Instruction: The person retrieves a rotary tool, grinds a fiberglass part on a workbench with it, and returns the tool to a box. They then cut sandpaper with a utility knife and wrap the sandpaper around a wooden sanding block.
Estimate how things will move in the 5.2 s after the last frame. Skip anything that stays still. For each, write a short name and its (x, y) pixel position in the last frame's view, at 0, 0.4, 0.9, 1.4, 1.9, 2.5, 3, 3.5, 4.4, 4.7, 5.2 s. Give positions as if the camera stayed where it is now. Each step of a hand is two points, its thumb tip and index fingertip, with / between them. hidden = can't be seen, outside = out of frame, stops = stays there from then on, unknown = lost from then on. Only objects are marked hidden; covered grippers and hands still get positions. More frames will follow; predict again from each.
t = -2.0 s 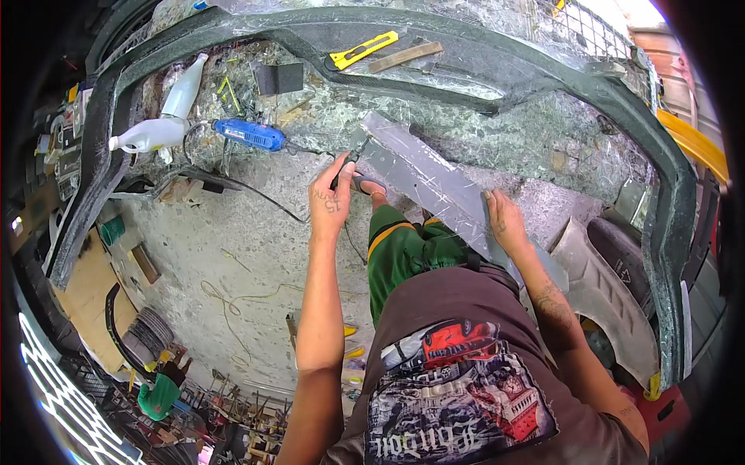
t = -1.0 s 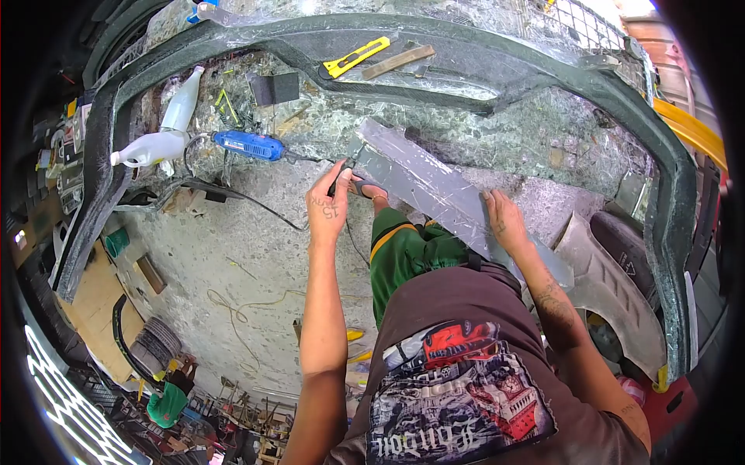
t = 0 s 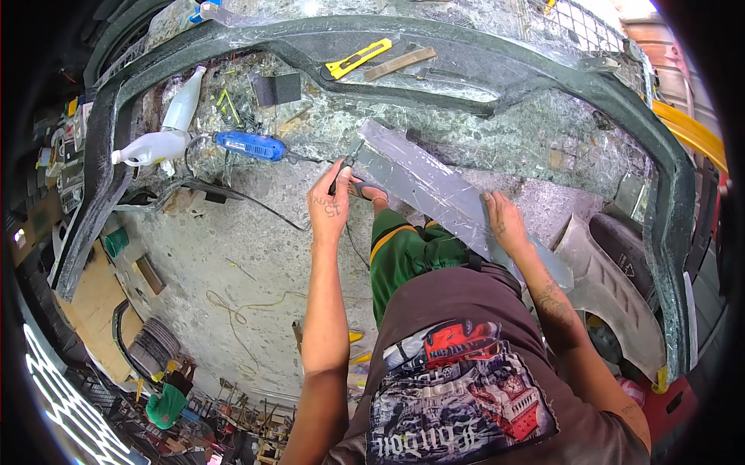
gray fiberglass strip: (448, 198) (448, 198) (448, 198) (449, 198) (468, 195) (494, 211) (507, 217) (516, 213) (504, 230) stops
blue rotary tool with flexible shaft: (250, 145) (251, 145) (251, 147) (250, 146) (260, 147) (267, 157) (272, 159) (281, 165) (281, 159) (279, 162) (278, 165)
left hand: (347, 169)/(341, 161) (348, 170)/(342, 161) (352, 174)/(347, 163) (349, 174)/(345, 163) (338, 183)/(334, 170) (415, 220)/(405, 206) (400, 234)/(391, 221) (431, 238)/(419, 218) (443, 241)/(430, 228) stops

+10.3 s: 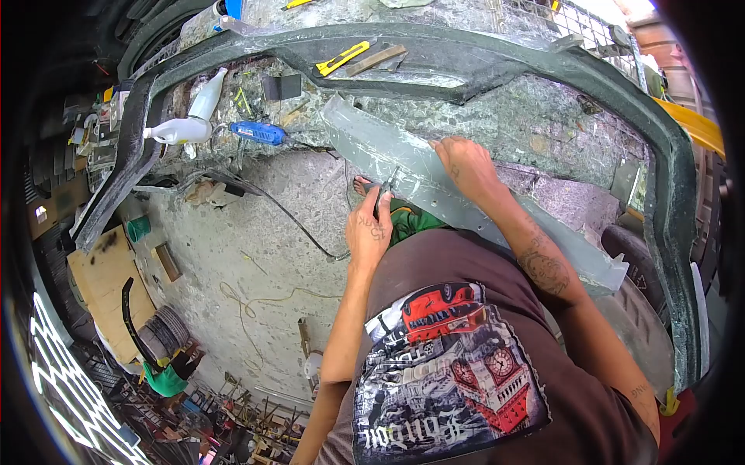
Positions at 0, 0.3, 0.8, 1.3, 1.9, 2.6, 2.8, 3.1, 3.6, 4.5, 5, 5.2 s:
left hand: (386, 195)/(378, 191) (386, 195)/(378, 191) (387, 197)/(380, 192) (390, 199)/(385, 192) (390, 200)/(385, 192) (396, 204)/(390, 196) (398, 205)/(392, 197) (402, 207)/(395, 198) (407, 212)/(402, 206) stops

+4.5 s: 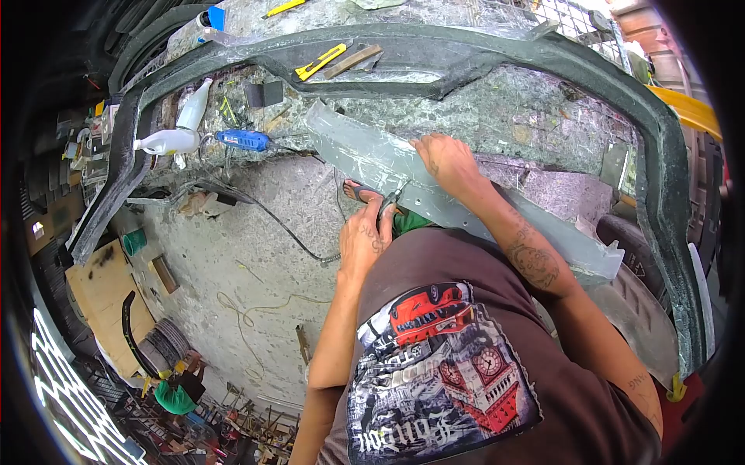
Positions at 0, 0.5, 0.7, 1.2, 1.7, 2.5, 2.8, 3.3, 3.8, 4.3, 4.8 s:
gray fiberglass strip: (451, 199) (450, 198) (450, 199) (447, 198) (447, 197) (459, 168) (440, 142) (424, 146) (393, 132) (393, 128) (390, 61)
blue rotary tool with flexible shaft: (243, 139) (243, 140) (242, 141) (241, 141) (242, 140) (236, 138) (217, 148) (208, 156) (223, 144) (238, 140) (243, 139)
left hand: (388, 208)/(385, 204) (386, 207)/(381, 203) (385, 208)/(380, 202) (386, 207)/(381, 202) (384, 206)/(379, 203) (313, 203)/(318, 200) (248, 225)/(262, 215) (220, 238)/(233, 235) (217, 173)/(226, 184) (249, 128)/(240, 152) (258, 123)/(244, 147)
right hand: (417, 144)/(426, 150) (416, 144)/(427, 150) (415, 144)/(427, 149) (416, 143)/(427, 149) (416, 144)/(427, 150) (426, 121)/(436, 127) (429, 112)/(439, 114) (427, 114)/(436, 113) (419, 124)/(422, 95) (417, 122)/(429, 115) (432, 62)/(446, 61)

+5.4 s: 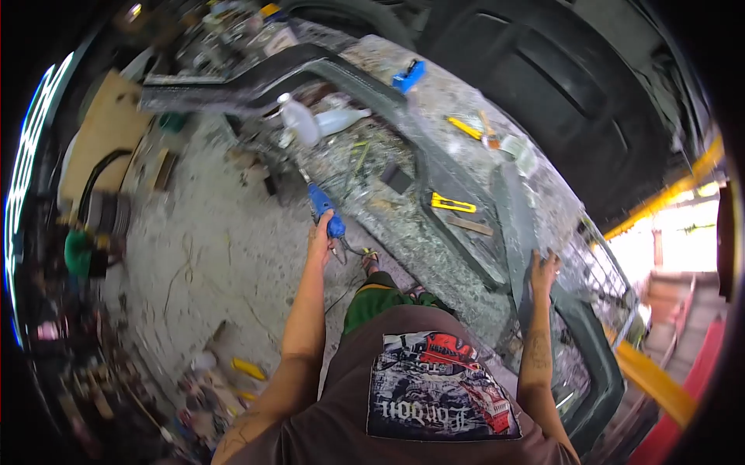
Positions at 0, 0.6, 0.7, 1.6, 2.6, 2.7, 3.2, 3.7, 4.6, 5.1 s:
gray fiberglass strip: (518, 244) (474, 282) (474, 282) hidden hidden hidden hidden hidden hidden hidden
blue rotary tool with flexible shaft: (325, 210) (269, 259) (252, 271) (123, 281) (67, 216) (65, 226) (71, 221) (72, 215) (76, 229) (77, 227)
left hand: (329, 212)/(329, 225) (265, 278)/(270, 266) (249, 289)/(255, 274) (144, 304)/(151, 290) (163, 341)/(173, 343) (139, 343)/(146, 344) (117, 326)/(121, 326) (103, 295)/(106, 292) (119, 284)/(119, 284) (125, 278)/(127, 279)
right hand: (537, 253)/(551, 250) (335, 269)/(336, 254) (273, 264)/(272, 257) (108, 289)/(108, 283) (70, 183)/(70, 184) (74, 184)/(73, 184) (77, 203)/(77, 202) (73, 210)/(74, 211) (70, 235)/(71, 234) (68, 238)/(70, 238)

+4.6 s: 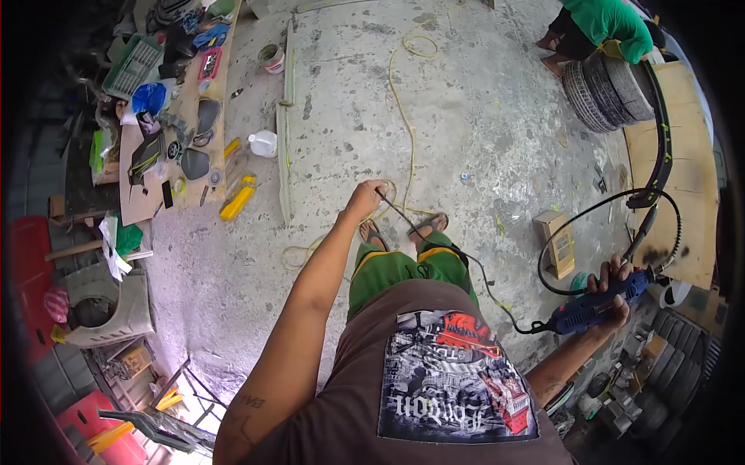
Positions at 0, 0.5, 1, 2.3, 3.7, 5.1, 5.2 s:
blue rotary tool with flexible shaft: (597, 305) (632, 218) (642, 221) outside hidden hidden hidden
left hand: (382, 190)/(383, 188) (403, 186)/(401, 182) (404, 133)/(405, 135) outside unknown
right hand: (617, 298)/(621, 275) (656, 195)/(650, 179) (657, 192)/(655, 185) outside unknown

